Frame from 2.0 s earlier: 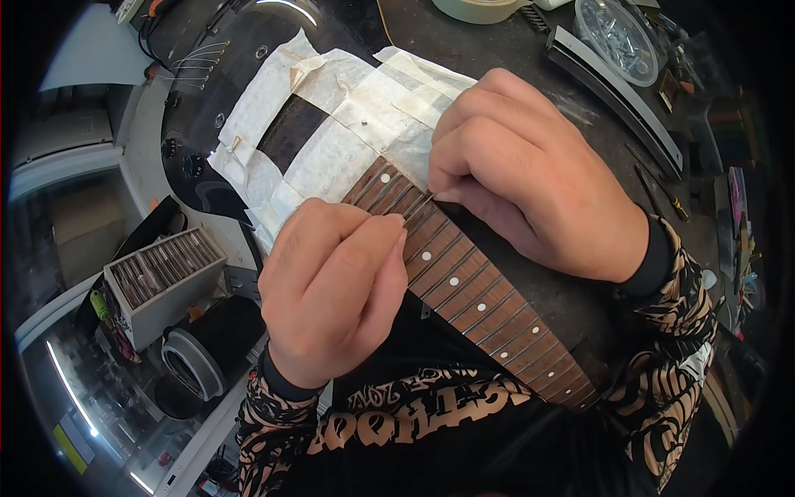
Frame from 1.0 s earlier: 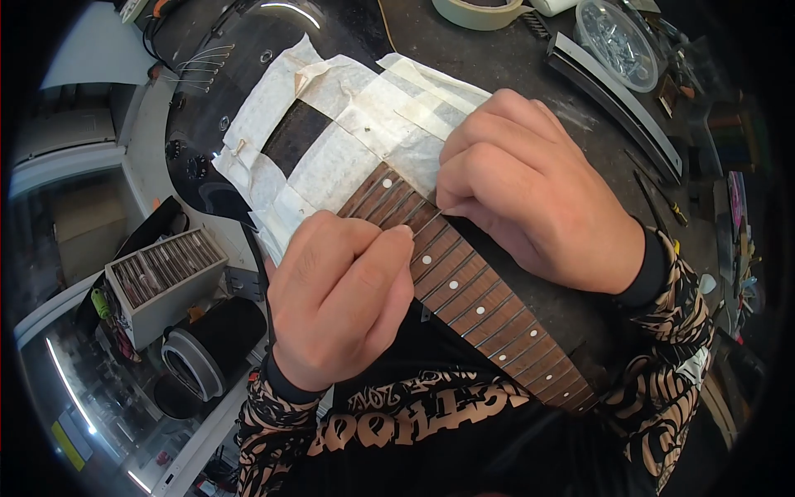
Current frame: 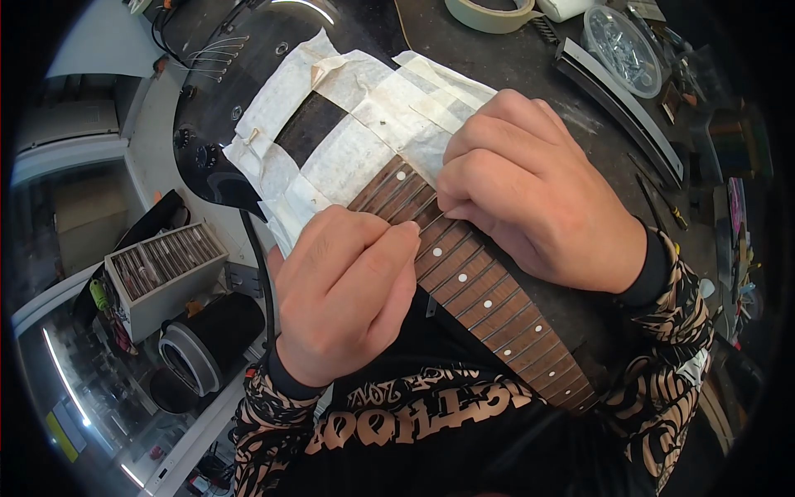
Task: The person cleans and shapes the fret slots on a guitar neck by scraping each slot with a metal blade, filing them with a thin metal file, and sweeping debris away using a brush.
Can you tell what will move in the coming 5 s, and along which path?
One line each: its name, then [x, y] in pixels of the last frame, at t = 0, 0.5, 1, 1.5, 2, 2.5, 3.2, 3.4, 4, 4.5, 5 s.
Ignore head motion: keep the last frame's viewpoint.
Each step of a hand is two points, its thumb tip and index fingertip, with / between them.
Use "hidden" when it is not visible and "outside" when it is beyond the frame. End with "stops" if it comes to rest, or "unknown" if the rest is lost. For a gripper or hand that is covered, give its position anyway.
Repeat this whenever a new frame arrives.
thin metal blade: [431, 222] [423, 223] [414, 217] [406, 211] [419, 228] [416, 217] [414, 223] [420, 227] [413, 235] [411, 229] [403, 230]
left hand: [394, 248]/[408, 226] [388, 240]/[403, 228] [383, 239]/[397, 226] [370, 250]/[373, 230] [383, 249]/[399, 236] [380, 245]/[393, 233] [380, 246]/[391, 235] [386, 248]/[399, 237] [376, 254]/[388, 241] [378, 256]/[390, 239] [370, 259]/[381, 245]
right hand: [464, 207]/[459, 197] [457, 209]/[455, 198] [451, 207]/[446, 197] [461, 181]/[456, 157] [454, 211]/[445, 202] [452, 208]/[447, 198] [448, 214]/[439, 197] [452, 217]/[445, 205] [447, 223]/[439, 212] [446, 220]/[435, 210] [444, 218]/[430, 207]

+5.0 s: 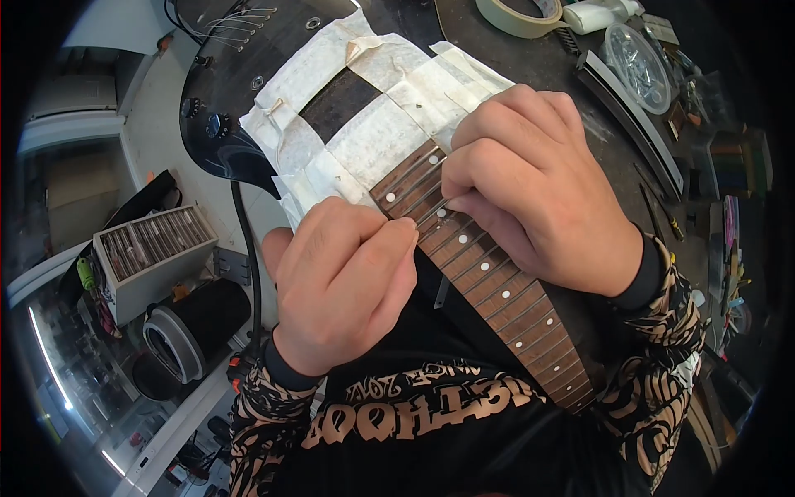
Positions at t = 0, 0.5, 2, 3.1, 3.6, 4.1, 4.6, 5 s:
thin metal blade: [430, 214] [441, 223] [429, 237] [425, 244] [422, 247] [424, 238] [433, 236] [428, 232]
left hand: [389, 242]/[408, 227] [399, 260]/[415, 230] [391, 264]/[404, 240] [387, 259]/[396, 250] [382, 263]/[393, 251] [385, 258]/[397, 250] [395, 254]/[406, 244] [394, 244]/[407, 238]
right hand: [469, 205]/[462, 191] [476, 207]/[472, 198] [464, 223]/[460, 214] [464, 230]/[452, 216] [461, 230]/[447, 219] [465, 222]/[452, 213] [468, 217]/[457, 210] [461, 220]/[453, 212]

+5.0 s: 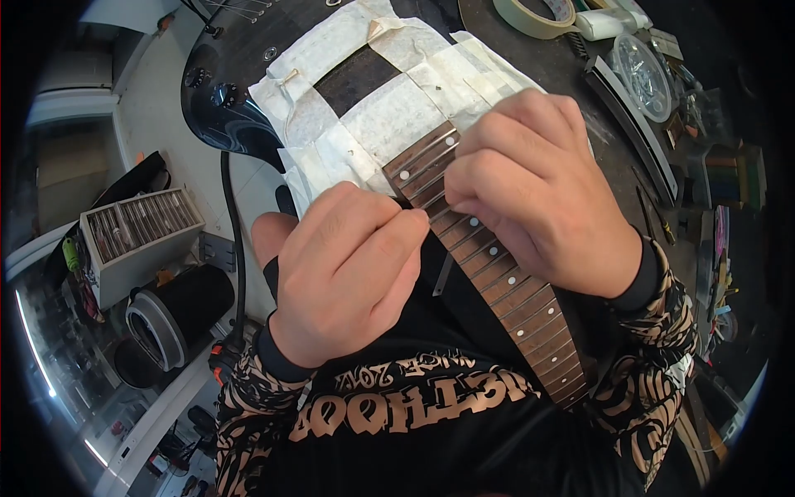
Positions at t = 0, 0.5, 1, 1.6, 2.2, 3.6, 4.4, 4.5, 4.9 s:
thin metal blade: [439, 214] [430, 185] [461, 181] [461, 196] [512, 146] [473, 195] [481, 195] stops
left hand: [401, 225]/[420, 218] [382, 209]/[391, 203] [409, 209]/[423, 196] [413, 217]/[432, 206] [358, 193]/[340, 164] [423, 217]/[443, 204] [438, 219]/[455, 202] [438, 221]/[455, 199] [442, 223]/[461, 198]
right hand: [471, 205]/[467, 195] [538, 157]/[542, 113] [497, 177]/[501, 157] [495, 182]/[503, 170] [563, 151]/[580, 140] [505, 191]/[506, 169] [507, 183]/[516, 169] stops

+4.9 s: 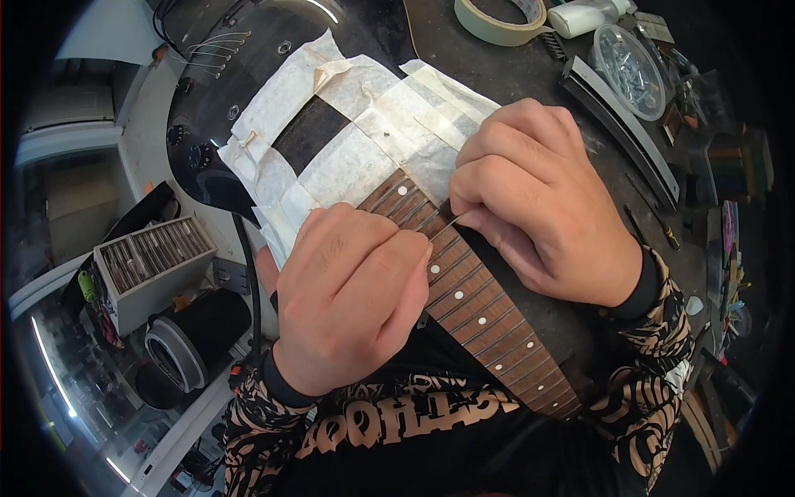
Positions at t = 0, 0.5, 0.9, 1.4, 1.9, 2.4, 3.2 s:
thin metal blade: [442, 230] [439, 225] [441, 225] [442, 225] [437, 214] [441, 222] [381, 247]
left hand: [408, 262]/[417, 241] [407, 255]/[417, 238] [408, 246]/[416, 241] [410, 241]/[416, 234] [411, 239]/[418, 234] [413, 238]/[419, 234] [364, 260]/[353, 243]
right hand: [470, 214]/[467, 201] [469, 211]/[468, 198] [471, 213]/[470, 199] [472, 207]/[474, 198] [468, 206]/[473, 194] [467, 207]/[469, 192] [490, 191]/[460, 141]

